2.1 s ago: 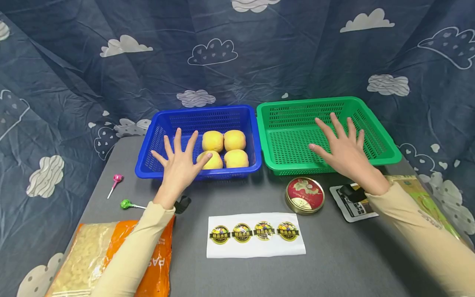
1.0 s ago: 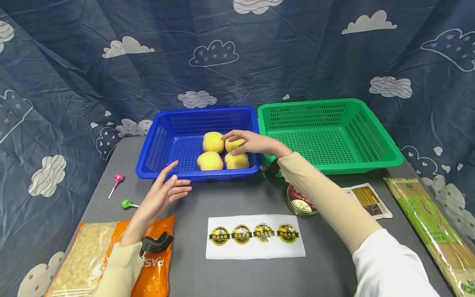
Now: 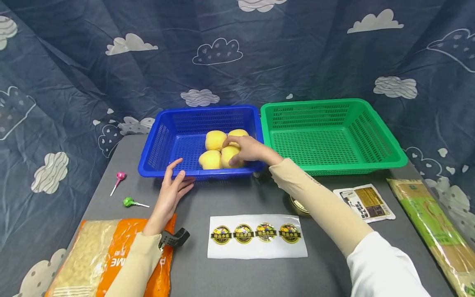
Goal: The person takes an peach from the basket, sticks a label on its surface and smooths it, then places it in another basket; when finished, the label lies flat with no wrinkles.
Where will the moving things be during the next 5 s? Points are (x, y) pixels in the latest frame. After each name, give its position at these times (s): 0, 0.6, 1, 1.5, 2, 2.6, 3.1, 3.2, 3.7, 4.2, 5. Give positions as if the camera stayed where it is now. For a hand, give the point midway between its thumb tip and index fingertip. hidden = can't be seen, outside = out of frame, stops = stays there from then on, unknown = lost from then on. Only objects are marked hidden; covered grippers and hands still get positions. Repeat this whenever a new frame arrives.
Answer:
yellow peach: (232, 158) (246, 166) (259, 197) stops
round black and gold sticker: (289, 233) (289, 233) (289, 233) (289, 233) (289, 233) (289, 233) (287, 229) (284, 221) (261, 194) stops
left hand: (189, 165) (190, 165) (190, 166) (191, 164) (261, 230) (278, 252) (279, 253) (279, 253) (267, 208) (263, 197) (264, 194)
right hand: (233, 155) (250, 158) (261, 193) (259, 197) (281, 205) (292, 229) (293, 216) (289, 208) (267, 185) (268, 194) (270, 193)

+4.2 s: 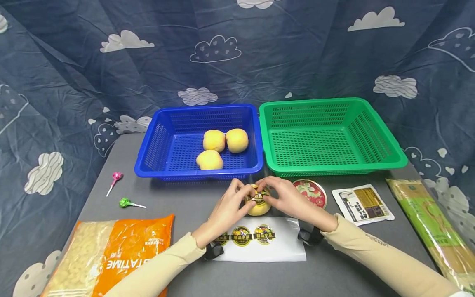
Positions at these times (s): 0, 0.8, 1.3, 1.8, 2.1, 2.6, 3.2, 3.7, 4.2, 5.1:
yellow peach: (258, 201) (257, 201) (258, 201) (257, 201) (257, 201) (257, 201) (256, 202) (257, 202) (258, 202) (293, 146)
round black and gold sticker: (258, 197) (258, 196) (258, 196) (258, 196) (258, 196) (259, 196) (256, 196) (257, 197) (257, 200) (293, 141)
left hand: (261, 198) (263, 194) (261, 192) (261, 192) (261, 191) (260, 191) (259, 191) (261, 194) (271, 200) (307, 143)
right hand: (267, 195) (269, 194) (270, 190) (266, 185) (267, 185) (262, 192) (267, 192) (268, 190) (288, 177) (346, 164)

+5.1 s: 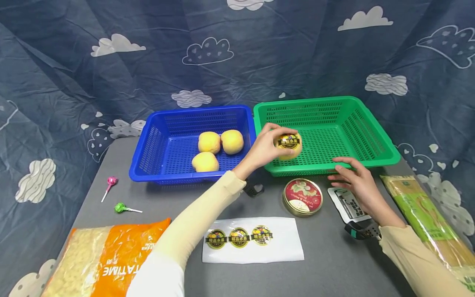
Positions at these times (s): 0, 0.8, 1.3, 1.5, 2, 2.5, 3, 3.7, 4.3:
yellow peach: (288, 145) (289, 155) (285, 155) stops
yellow peach: (206, 163) (206, 163) (206, 163) (206, 163) (206, 163) (206, 163) (200, 163) (208, 147) (243, 174)
round black and gold sticker: (288, 141) (292, 152) (287, 152) stops
left hand: (302, 143) (295, 150) (260, 137) (225, 148) (186, 174) (181, 168) stops
right hand: (340, 163) (340, 163) (339, 161) (329, 151) (251, 132) (210, 150) (206, 160) (216, 139) (254, 164)

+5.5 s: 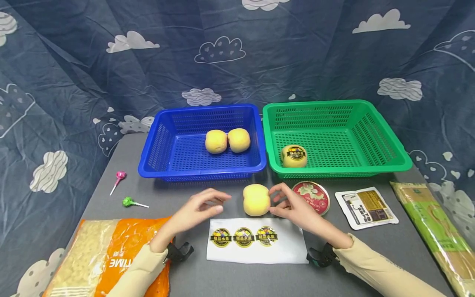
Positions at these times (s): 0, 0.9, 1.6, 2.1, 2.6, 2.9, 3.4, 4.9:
round black and gold sticker: (266, 236) (268, 240) (263, 201) (257, 198) stops
left hand: (233, 200) (262, 255) (259, 226) (261, 198) (261, 197) (261, 198) (257, 196) (261, 189)
right hand: (275, 201) (276, 233) (271, 191) (264, 190) (266, 196) (264, 197) (266, 192) (268, 191)

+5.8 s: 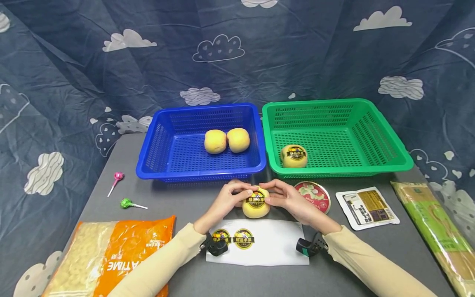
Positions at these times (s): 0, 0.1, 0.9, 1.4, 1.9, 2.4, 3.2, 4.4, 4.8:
yellow peach: (256, 203) (255, 203) (256, 203) (273, 202) (296, 155) (298, 123) (293, 138) (281, 139) (281, 139)
round black and gold sticker: (256, 199) (255, 199) (255, 200) (270, 202) (292, 153) (298, 119) (295, 134) (287, 135) (287, 135)
left hand: (260, 189) (260, 189) (266, 199) (282, 202) (304, 152) (311, 118) (299, 132) (205, 169) (186, 164)
right hand: (269, 193) (269, 193) (269, 189) (324, 172) (346, 166) (346, 167) (346, 168) (316, 138) (251, 115)

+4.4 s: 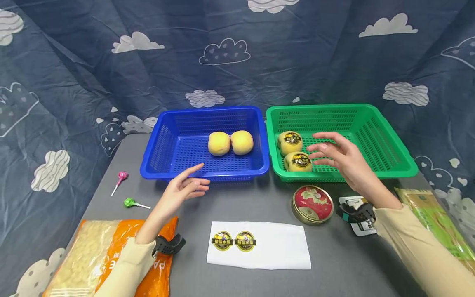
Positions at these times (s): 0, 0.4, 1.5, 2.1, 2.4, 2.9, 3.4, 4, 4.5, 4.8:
yellow peach: (242, 142) (242, 142) (236, 144) (235, 128) (247, 141) (262, 194) (257, 203) stops
left hand: (209, 171) (191, 166) (191, 167) (192, 167) (192, 167) (192, 167) (191, 168) (235, 216) (246, 238) (247, 239)
right hand: (321, 142) (257, 118) (237, 140) (238, 121) (251, 134) (267, 188) (260, 198) (267, 205) (262, 248) (261, 250)

